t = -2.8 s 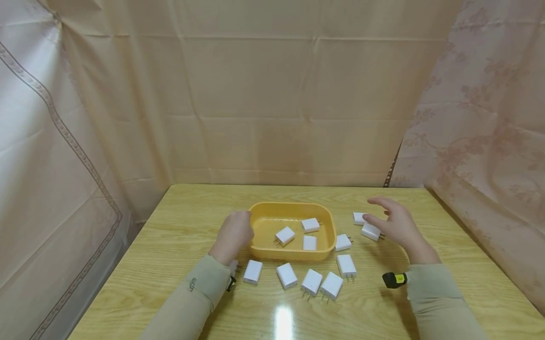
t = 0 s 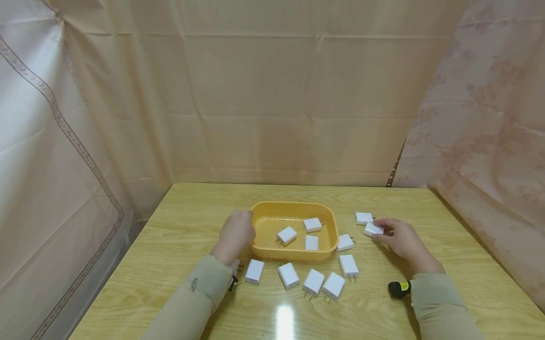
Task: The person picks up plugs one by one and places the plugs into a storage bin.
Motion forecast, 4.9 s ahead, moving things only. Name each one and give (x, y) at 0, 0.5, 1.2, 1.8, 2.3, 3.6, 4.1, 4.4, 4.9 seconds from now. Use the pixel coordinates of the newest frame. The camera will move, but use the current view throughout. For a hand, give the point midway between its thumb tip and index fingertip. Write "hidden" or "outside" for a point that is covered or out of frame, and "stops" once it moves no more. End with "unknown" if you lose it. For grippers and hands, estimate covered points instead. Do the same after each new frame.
white USB wall plug: (374, 230) (372, 224) (373, 213) (371, 212) (363, 211) (339, 212) (330, 214) (324, 216) (314, 218)
right hand: (373, 230) (372, 223) (373, 214) (372, 213) (363, 212) (338, 214) (329, 215) (323, 216) (314, 220)

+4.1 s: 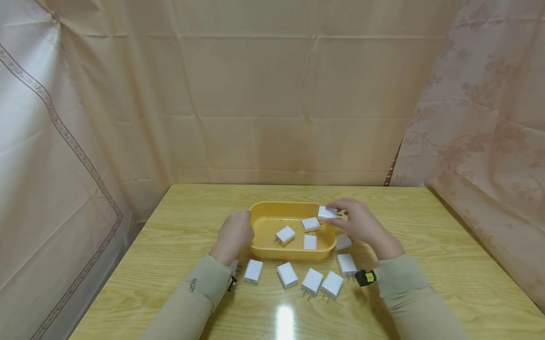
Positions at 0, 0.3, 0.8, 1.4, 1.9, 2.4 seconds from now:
white USB wall plug: (328, 213) (322, 215) (312, 218) (303, 222) (300, 227) (294, 246)
right hand: (327, 214) (321, 216) (312, 219) (302, 223) (300, 230) (299, 228)

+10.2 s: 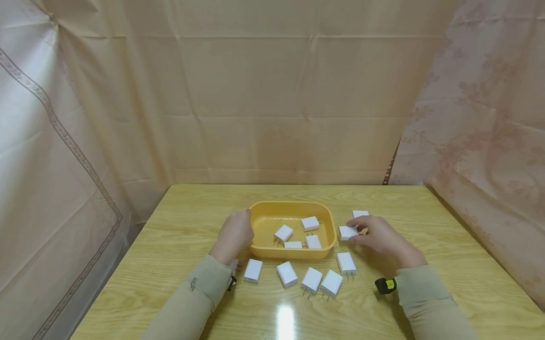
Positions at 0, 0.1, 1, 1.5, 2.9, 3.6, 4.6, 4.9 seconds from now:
white USB wall plug: (348, 232) (349, 231) (352, 217) (348, 216) (315, 218) (305, 223) (299, 233) (299, 232)
right hand: (349, 232) (350, 231) (354, 217) (349, 217) (315, 219) (304, 224) stops

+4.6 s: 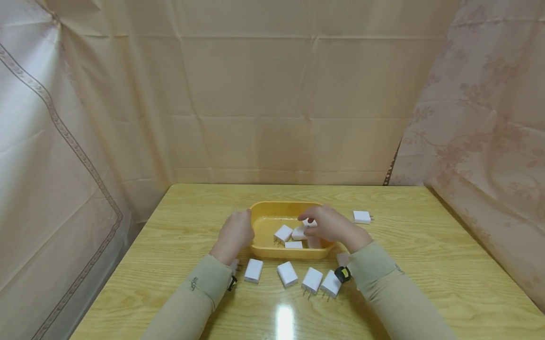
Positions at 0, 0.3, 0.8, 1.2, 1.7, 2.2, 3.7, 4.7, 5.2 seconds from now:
right hand: (302, 227) (301, 226) (303, 224) (308, 216) (320, 206) (338, 200) (355, 211) (356, 217) (357, 218)

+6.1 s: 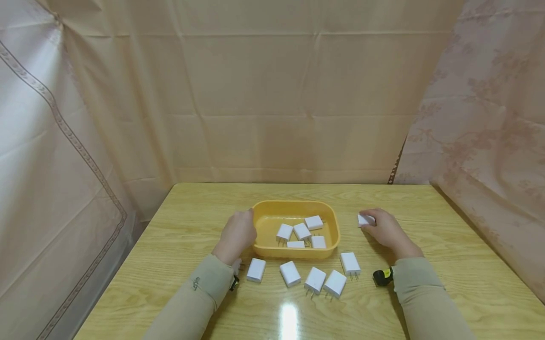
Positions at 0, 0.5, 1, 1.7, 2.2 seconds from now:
white USB wall plug: (365, 220) (367, 220) (367, 217) (365, 207) (362, 202)
right hand: (360, 219) (362, 219) (363, 215) (362, 207) (358, 201)

